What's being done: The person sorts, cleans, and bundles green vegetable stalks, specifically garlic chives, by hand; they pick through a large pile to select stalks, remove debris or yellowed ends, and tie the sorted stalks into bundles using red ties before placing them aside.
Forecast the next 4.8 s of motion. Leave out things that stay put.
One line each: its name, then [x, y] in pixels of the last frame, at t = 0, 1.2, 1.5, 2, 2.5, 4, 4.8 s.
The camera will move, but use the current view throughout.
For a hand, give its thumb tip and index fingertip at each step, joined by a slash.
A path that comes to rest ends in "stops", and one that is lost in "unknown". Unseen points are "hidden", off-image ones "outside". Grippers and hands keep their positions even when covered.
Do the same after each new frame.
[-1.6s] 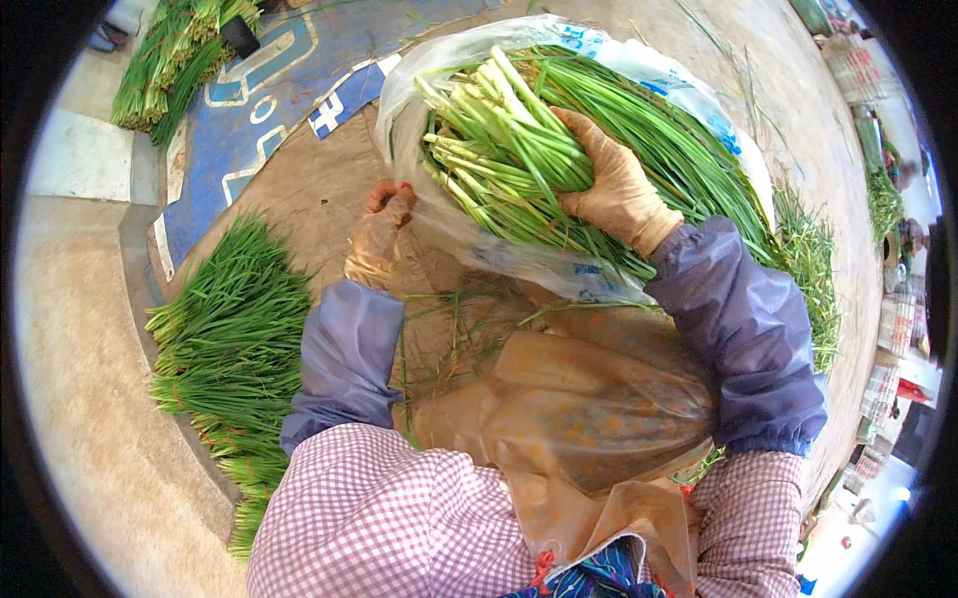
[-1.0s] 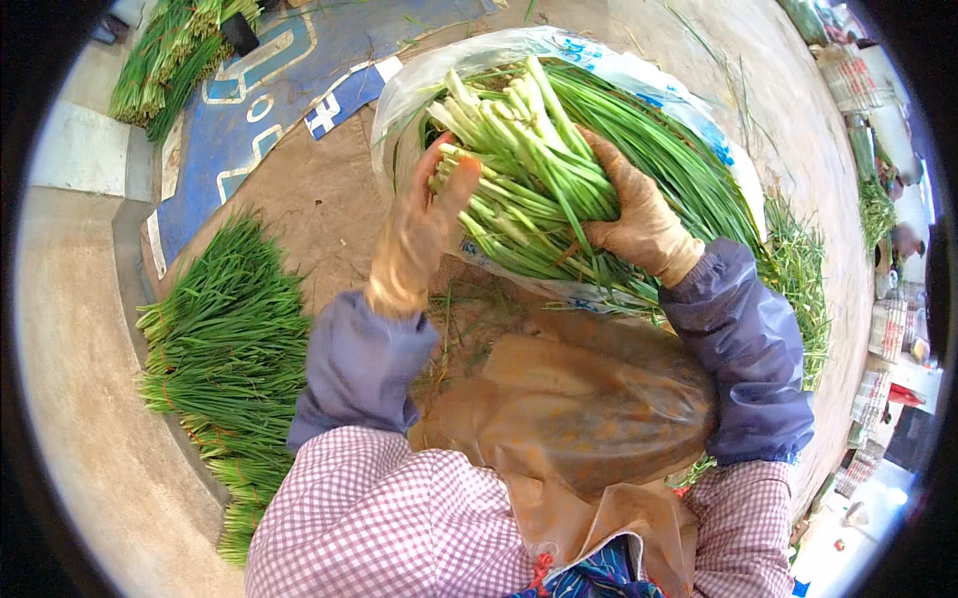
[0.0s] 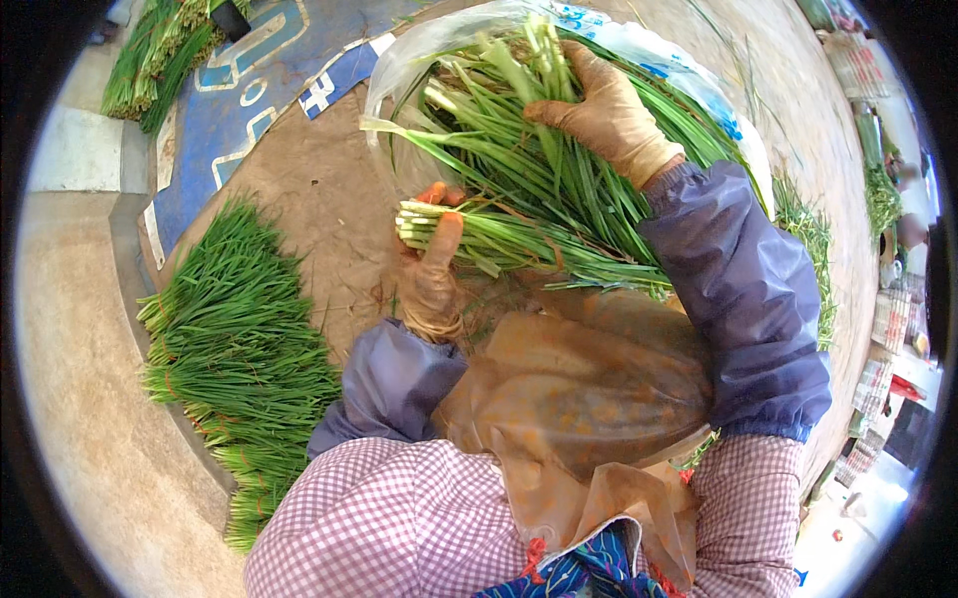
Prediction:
large bunch of garlic chives: [569, 187] [682, 203] [714, 222] [745, 213] [811, 306] [660, 439] [657, 428]
left hand: [444, 217]/[441, 186] [602, 212]/[605, 146] [629, 225]/[534, 119] [668, 192]/[662, 134] unknown
right hand: [533, 108]/[544, 45] [644, 190]/[659, 65] [713, 195]/[735, 93] [774, 142]/[777, 118] unknown

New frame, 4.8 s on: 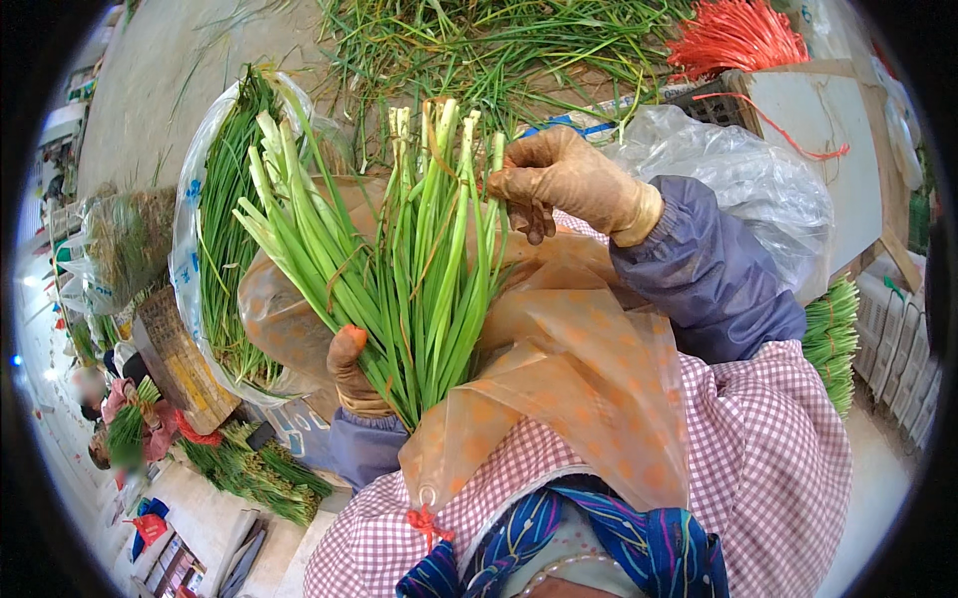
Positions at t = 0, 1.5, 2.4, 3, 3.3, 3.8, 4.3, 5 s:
large bunch of garlic chives: [397, 292] [403, 291] [405, 281] [406, 285] [407, 285] [474, 244] [455, 237] [427, 259]
small handful of garlic chives: hidden hidden hidden hidden [578, 131] [569, 46] [638, 41] [719, 46]
left hand: [349, 333]/[378, 277] [362, 326]/[393, 267] [357, 326]/[386, 274] [351, 323]/[378, 269] [352, 331]/[381, 279] [487, 334]/[452, 263] [468, 336]/[439, 277] [432, 342]/[405, 280]
right hand: [489, 181]/[504, 202] outside [534, 112]/[534, 120] [521, 167]/[519, 157] [632, 12]/[632, 17] outside outside [578, 53]/[599, 64]

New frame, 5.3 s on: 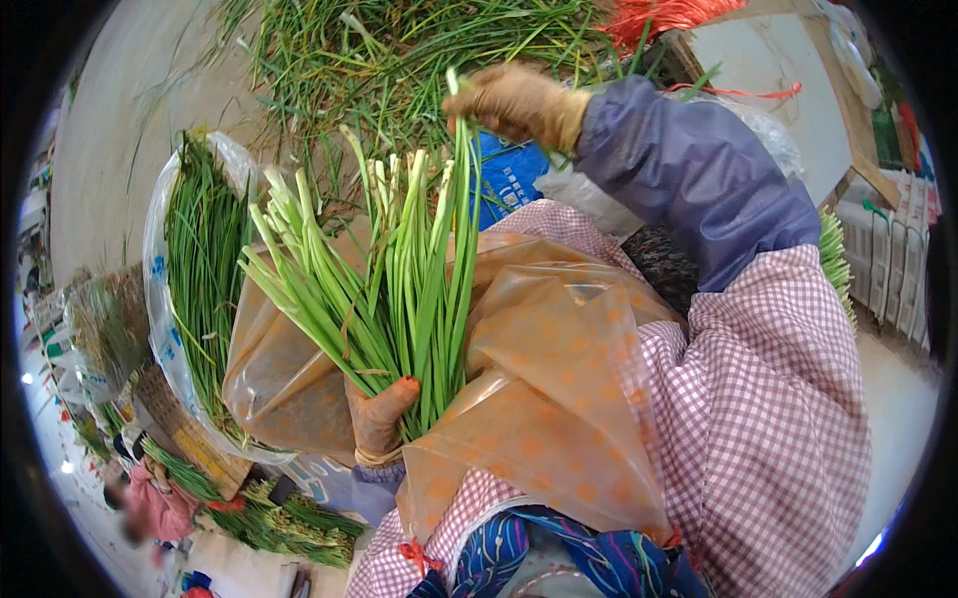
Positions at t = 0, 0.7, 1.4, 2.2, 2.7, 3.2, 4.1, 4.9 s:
large bunch of garlic chives: [386, 306] [365, 321] [369, 318] [364, 321] [357, 331] [355, 329] [368, 309] [402, 343]
small handful of garlic chives: [561, 149] [486, 233] [469, 216] [501, 212] [492, 183] [437, 127] [539, 73] [312, 122]
left hand: [407, 382]/[373, 323] [397, 381]/[381, 331] [395, 383]/[375, 329] [397, 388]/[370, 337] [385, 389]/[363, 338] [381, 397]/[365, 337] [393, 368]/[377, 323] [376, 342]/[405, 291]
right hand: [442, 104]/[456, 118] [399, 194]/[413, 196] [422, 144]/[407, 178] [420, 199]/[443, 206] [443, 109]/[435, 127] [419, 63]/[410, 56] outside [258, 257]/[246, 251]

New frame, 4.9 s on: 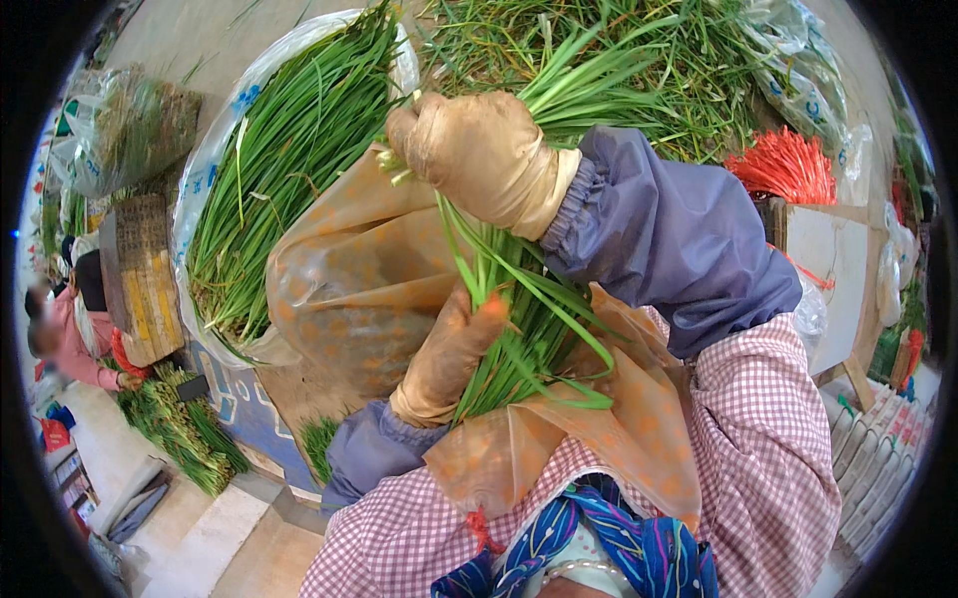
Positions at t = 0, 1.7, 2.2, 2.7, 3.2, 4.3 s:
large bunch of garlic chives: [509, 314] [501, 266] [479, 276] [466, 285] [472, 266] [472, 256]
small handful of garlic chives: [569, 93] hidden [616, 262] [677, 173] [629, 164] [602, 215]
left hand: [510, 299]/[521, 272] [504, 316]/[501, 269] [462, 316]/[482, 273] [456, 326]/[473, 274] [464, 336]/[467, 278] [503, 324]/[486, 271]

